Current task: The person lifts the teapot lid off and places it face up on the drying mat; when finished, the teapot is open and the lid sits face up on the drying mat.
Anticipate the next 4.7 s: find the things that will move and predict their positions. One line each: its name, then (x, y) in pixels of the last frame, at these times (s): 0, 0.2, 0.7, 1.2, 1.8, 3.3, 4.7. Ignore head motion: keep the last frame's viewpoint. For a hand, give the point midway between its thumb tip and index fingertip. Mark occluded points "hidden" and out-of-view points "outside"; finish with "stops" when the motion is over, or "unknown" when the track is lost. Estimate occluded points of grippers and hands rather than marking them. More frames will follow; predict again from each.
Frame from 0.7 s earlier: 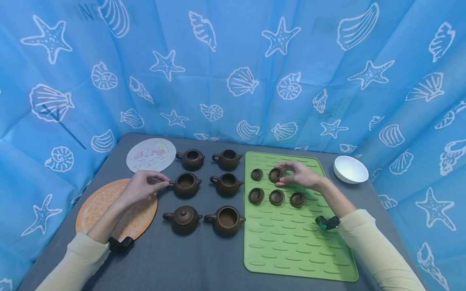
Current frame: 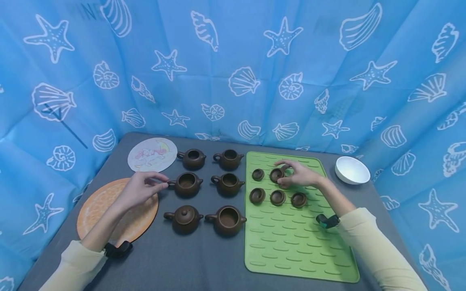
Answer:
brown clay teapot lid: (185, 214) (185, 214) (185, 214) (185, 214) (184, 216) (244, 173) (295, 178)
left hand: (171, 183) (170, 188) (171, 205) (172, 212) stops
right hand: (281, 173) (284, 168) (269, 168) (224, 188) (186, 212) (246, 169) (299, 177)

